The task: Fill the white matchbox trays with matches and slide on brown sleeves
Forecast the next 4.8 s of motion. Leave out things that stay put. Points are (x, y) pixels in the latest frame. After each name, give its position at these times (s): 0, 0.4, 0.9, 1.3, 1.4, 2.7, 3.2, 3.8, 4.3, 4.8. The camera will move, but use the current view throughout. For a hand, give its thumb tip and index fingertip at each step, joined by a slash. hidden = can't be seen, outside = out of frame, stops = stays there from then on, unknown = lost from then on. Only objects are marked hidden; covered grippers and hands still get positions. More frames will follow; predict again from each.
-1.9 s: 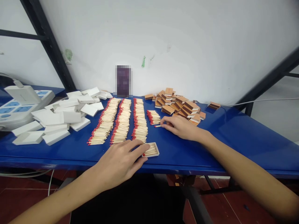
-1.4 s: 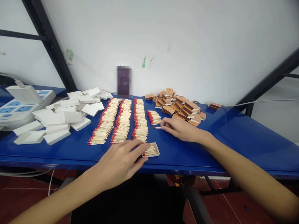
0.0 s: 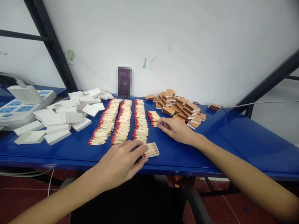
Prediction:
few red-tipped matches: (158, 127) (158, 128) (158, 129) (158, 130) (158, 130) (158, 130) (157, 127) (157, 129) (148, 147) (149, 148)
left hand: (145, 157)/(148, 151) (145, 157)/(149, 151) (145, 157)/(148, 151) (145, 158)/(149, 152) (145, 157)/(149, 152) (145, 158)/(149, 150) (145, 157)/(150, 141) (145, 158)/(151, 140) (144, 158)/(145, 146) (144, 157)/(147, 145)
right hand: (160, 126)/(159, 128) (159, 127)/(159, 129) (160, 128)/(160, 129) (162, 125)/(163, 128) (162, 125)/(163, 128) (162, 129)/(163, 131) (162, 127)/(163, 130) (161, 129)/(162, 132) (153, 147)/(156, 150) (155, 148)/(157, 151)

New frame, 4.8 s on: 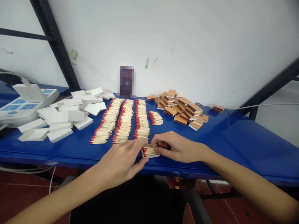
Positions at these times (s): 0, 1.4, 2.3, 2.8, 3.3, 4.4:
red-tipped match: hidden (156, 126) (159, 131) (150, 148) stops
left hand: (145, 157)/(148, 145) (146, 157)/(149, 152) (146, 158)/(152, 144) (146, 158)/(147, 151) (146, 158)/(146, 153) (145, 158)/(153, 138)
right hand: (156, 149)/(158, 152) (161, 127)/(161, 128) (163, 132)/(167, 136) (156, 149)/(157, 151) (156, 153)/(155, 154) (155, 150)/(157, 151)

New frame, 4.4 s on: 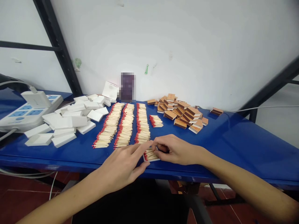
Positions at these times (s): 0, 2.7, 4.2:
left hand: (146, 161)/(154, 142) (91, 175)/(104, 169) (133, 175)/(148, 183)
right hand: (156, 153)/(158, 155) (165, 129)/(165, 127) (188, 121)/(193, 119)

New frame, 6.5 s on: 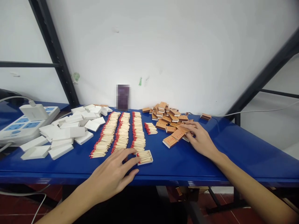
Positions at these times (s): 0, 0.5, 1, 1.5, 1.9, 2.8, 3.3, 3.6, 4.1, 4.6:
white matchbox tray: (144, 157) (145, 157) (145, 158) (145, 159) (145, 161) (144, 162) (142, 166) (139, 172) hidden hidden
brown matchbox sleeve: hidden (188, 124) (190, 122) (187, 130) (161, 164) (157, 160) (152, 164) (144, 170) (198, 117) (207, 112)
left hand: (134, 168)/(141, 161) (134, 168)/(141, 161) (135, 168)/(141, 161) (135, 169)/(141, 163) (135, 169)/(141, 165) (135, 171)/(139, 169) (137, 172)/(143, 163) (139, 179)/(141, 162) (140, 184)/(142, 164) (138, 177)/(142, 165)
right hand: (187, 131)/(180, 127) (195, 127)/(188, 124) (188, 128)/(189, 122) (186, 137)/(187, 131) (167, 169)/(162, 162) (161, 167)/(157, 158) (158, 174)/(153, 164) (151, 178)/(146, 172) (200, 124)/(197, 116) (204, 112)/(205, 109)

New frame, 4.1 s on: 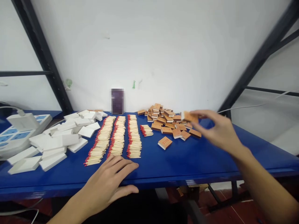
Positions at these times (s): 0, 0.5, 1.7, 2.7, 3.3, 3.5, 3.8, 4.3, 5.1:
brown matchbox sleeve: (191, 117) (201, 111) (198, 115) stops
white matchbox tray: hidden hidden (69, 141) (144, 174) (147, 169) stops
left hand: (137, 189)/(139, 168) (135, 182)/(139, 169) (74, 140)/(77, 136) (138, 164)/(141, 159) (135, 156)/(133, 150) (90, 157)/(84, 166) (80, 159)/(75, 171) (73, 150)/(72, 159) (117, 173)/(121, 173)
right hand: (192, 123)/(190, 116) (198, 111)/(198, 109) (167, 143)/(160, 142) (151, 136)/(151, 139) (154, 138)/(154, 140) (154, 141)/(155, 144) (153, 142)/(153, 145) (152, 141)/(152, 144) (152, 144)/(152, 147)

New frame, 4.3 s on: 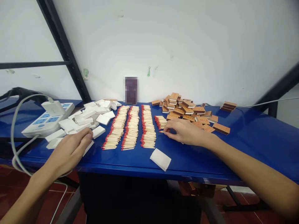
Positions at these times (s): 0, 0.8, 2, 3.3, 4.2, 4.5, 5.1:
white matchbox tray: (160, 159) (160, 159) (153, 161) (152, 154) stops
white matchbox tray: (86, 146) (80, 150) stops
red-tipped match: (164, 131) (164, 133) (154, 167) (151, 157) hidden hidden hidden
red-tipped match: hidden hidden (165, 131) (164, 133) (152, 156) stops
left hand: (92, 134)/(91, 142) (132, 159)/(135, 160) (149, 168)/(151, 154) (145, 158)/(153, 148) stops
right hand: (166, 133)/(167, 135) (167, 135)/(167, 138) (158, 167)/(161, 168) (168, 132)/(170, 135) (159, 143)/(159, 143) (170, 128)/(168, 129) (168, 132)/(170, 134)

